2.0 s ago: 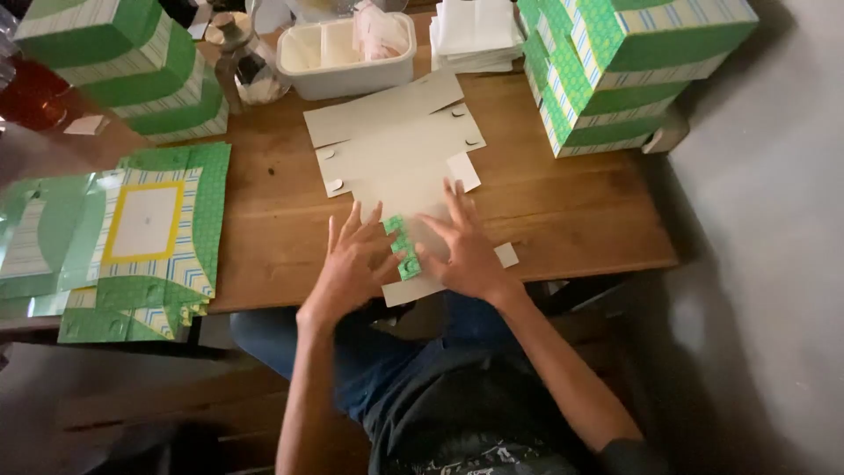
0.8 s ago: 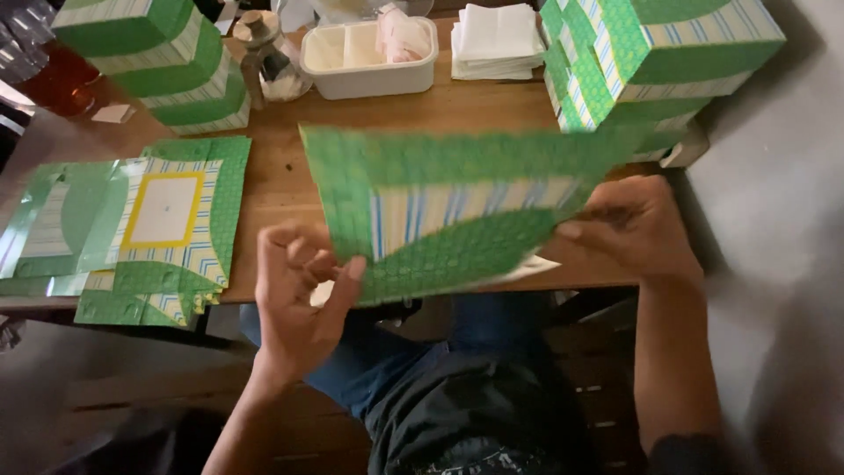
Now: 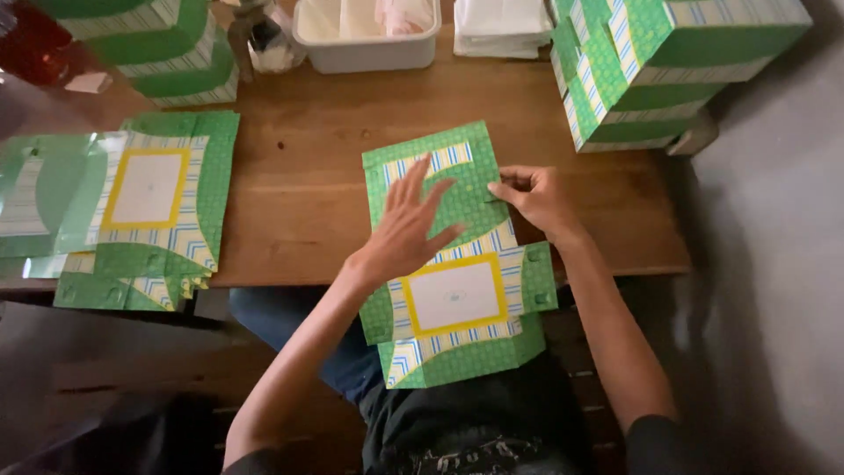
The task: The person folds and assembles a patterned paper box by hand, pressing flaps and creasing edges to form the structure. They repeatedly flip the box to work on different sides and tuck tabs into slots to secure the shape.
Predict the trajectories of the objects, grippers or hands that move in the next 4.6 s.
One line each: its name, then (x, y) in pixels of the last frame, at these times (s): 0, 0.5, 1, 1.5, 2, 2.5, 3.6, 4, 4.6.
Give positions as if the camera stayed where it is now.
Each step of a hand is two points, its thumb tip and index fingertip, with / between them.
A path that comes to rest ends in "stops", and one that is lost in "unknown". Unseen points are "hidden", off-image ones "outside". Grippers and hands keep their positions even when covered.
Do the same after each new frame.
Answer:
green patterned flat cardboard box blank: (446, 251) (450, 246) (449, 231) (449, 232) (446, 225) (438, 216) (443, 209) (441, 210) (437, 217)
left hand: (463, 228)/(453, 181) (481, 227)/(475, 178) (477, 215)/(469, 151) (481, 215)/(470, 166) (469, 188)/(468, 154) (465, 191)/(466, 138) (462, 185)/(468, 136) (463, 186)/(463, 166) (459, 188)/(458, 158)
right hand: (488, 191)/(488, 178) (499, 169)/(489, 160) (489, 186)/(480, 161) (483, 201)/(474, 171) (477, 208)/(474, 176) (467, 189)/(470, 159) (470, 168)/(469, 140) (472, 194)/(472, 165) (461, 208)/(467, 179)

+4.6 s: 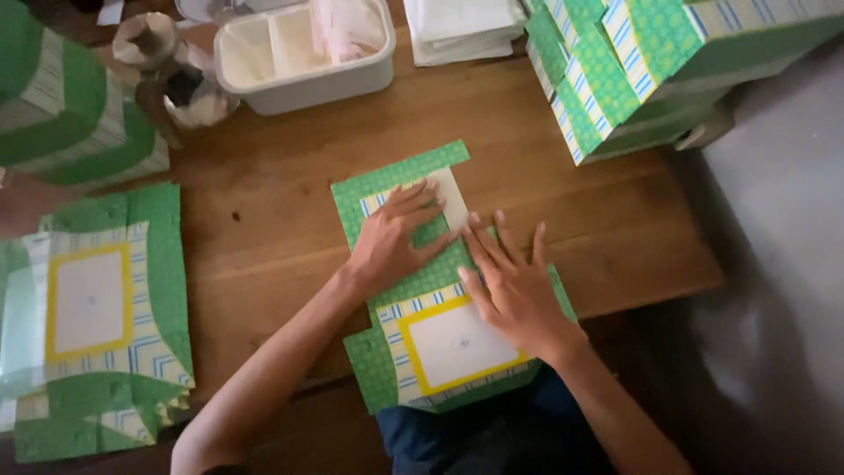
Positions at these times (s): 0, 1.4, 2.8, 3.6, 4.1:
green patterned flat cardboard box blank: (435, 280) (435, 283) (445, 259) (453, 265) (450, 268)
left hand: (453, 239)/(446, 203) (451, 238)/(446, 208) (386, 215)/(355, 164) (359, 192)/(320, 147) (368, 198)/(356, 156)
right hand: (462, 271)/(462, 230) (460, 275)/(465, 234) (441, 183)/(438, 145) (440, 179)/(413, 143) (405, 208)/(386, 167)

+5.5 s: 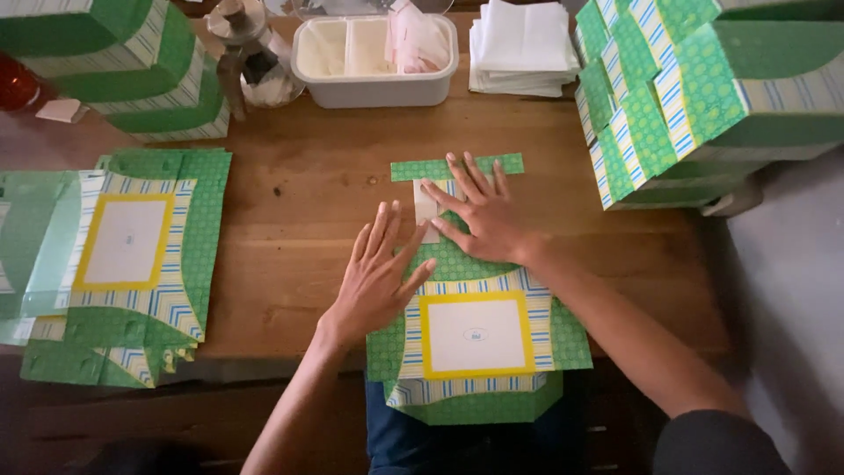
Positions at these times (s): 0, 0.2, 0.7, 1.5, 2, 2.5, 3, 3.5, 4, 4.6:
left hand: (433, 267)/(429, 226) (435, 253)/(426, 215) (439, 220)/(424, 184) (426, 265)/(421, 223) (429, 281)/(420, 242) (442, 227)/(419, 191) (444, 216)/(419, 181) (453, 275)/(421, 239) (452, 260)/(423, 219) (443, 223)/(426, 195)

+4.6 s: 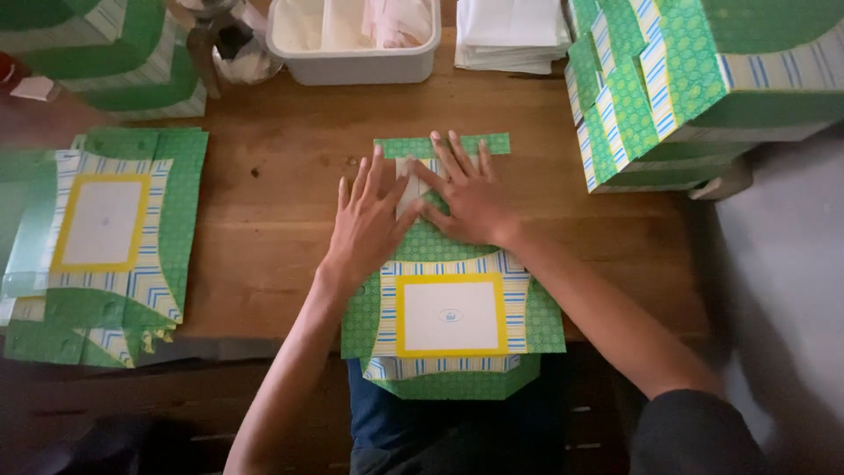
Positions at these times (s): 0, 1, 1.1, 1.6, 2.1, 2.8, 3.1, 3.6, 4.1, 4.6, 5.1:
green patterned flat cardboard box blank: (448, 257) (448, 259) (448, 258) (431, 250) (293, 130) (433, 212) (439, 225) (431, 227) (421, 234) (423, 231) (428, 228)
left hand: (424, 206)/(408, 177) (434, 208)/(401, 172) (432, 219)/(393, 171) (376, 204)/(377, 174) (136, 23)/(103, 34) (412, 288)/(432, 291) (410, 293)/(425, 275) (457, 219)/(431, 174) (458, 227)/(429, 186) (456, 218)/(450, 170) (457, 223)/(455, 171)
right hand: (409, 202)/(410, 165) (427, 195)/(422, 144) (446, 187)/(429, 136) (503, 166)/(498, 121) (496, 144)/(493, 122) (499, 125)/(481, 138) (491, 162)/(487, 180) (492, 178)/(488, 186) (452, 256)/(458, 214) (463, 264)/(461, 221) (479, 252)/(469, 230)

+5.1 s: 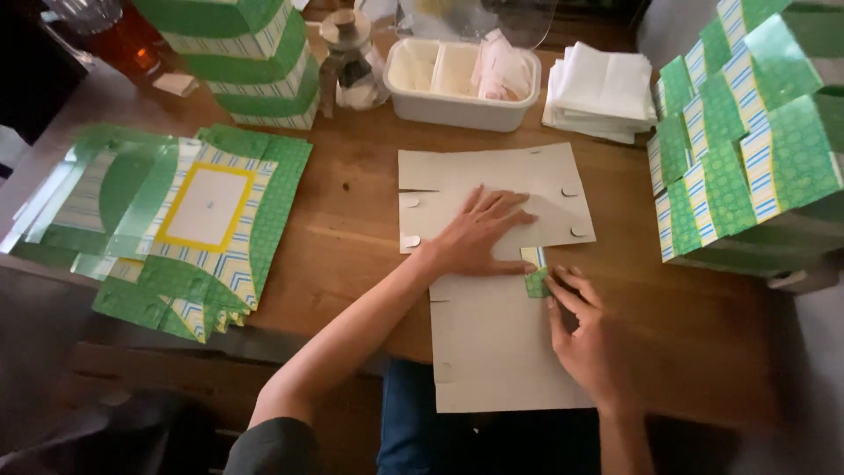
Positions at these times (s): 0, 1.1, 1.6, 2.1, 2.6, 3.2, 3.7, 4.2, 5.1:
right hand: (551, 301)/(543, 278) (534, 304)/(543, 269) (525, 256)/(537, 227) (535, 299)/(542, 265) (539, 321)/(546, 289) (543, 285)/(541, 257) (532, 276)/(537, 248) (535, 328)/(542, 296) (529, 271)/(536, 246)

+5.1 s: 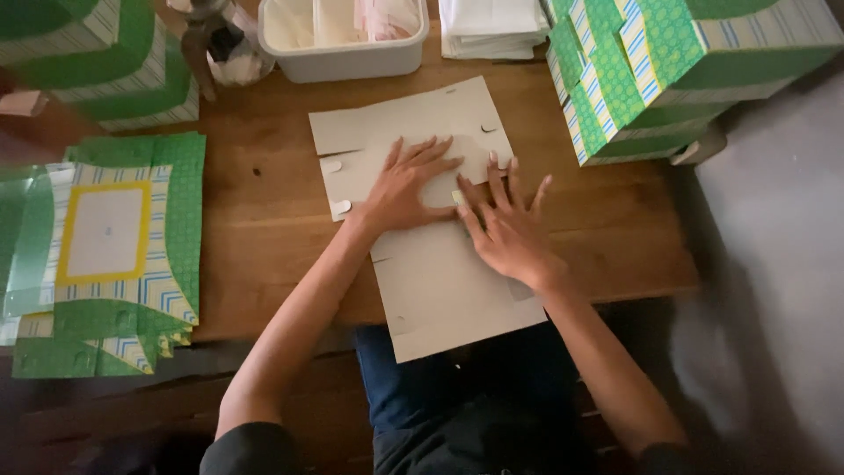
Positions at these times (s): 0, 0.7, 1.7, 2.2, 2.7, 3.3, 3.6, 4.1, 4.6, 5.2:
green patterned flat cardboard box blank: (430, 216) (430, 218) (435, 213) (434, 212) (440, 215) (443, 215) stops
left hand: (460, 215)/(461, 162) (464, 214)/(463, 161) (400, 276)/(366, 246) (424, 280)/(392, 235) (444, 285)/(424, 237) (437, 290)/(410, 248) (427, 261)/(410, 228) (417, 224)/(402, 193) (426, 272)/(407, 233) (426, 283)/(411, 252)
right hand: (457, 206)/(460, 181) (469, 235)/(472, 207) (426, 216)/(429, 172) (424, 214)/(426, 171) (431, 218)/(435, 178) (421, 238)/(404, 219) (419, 239)/(405, 226) (418, 245)/(409, 232) (423, 238)/(407, 225) (424, 240)/(411, 227)

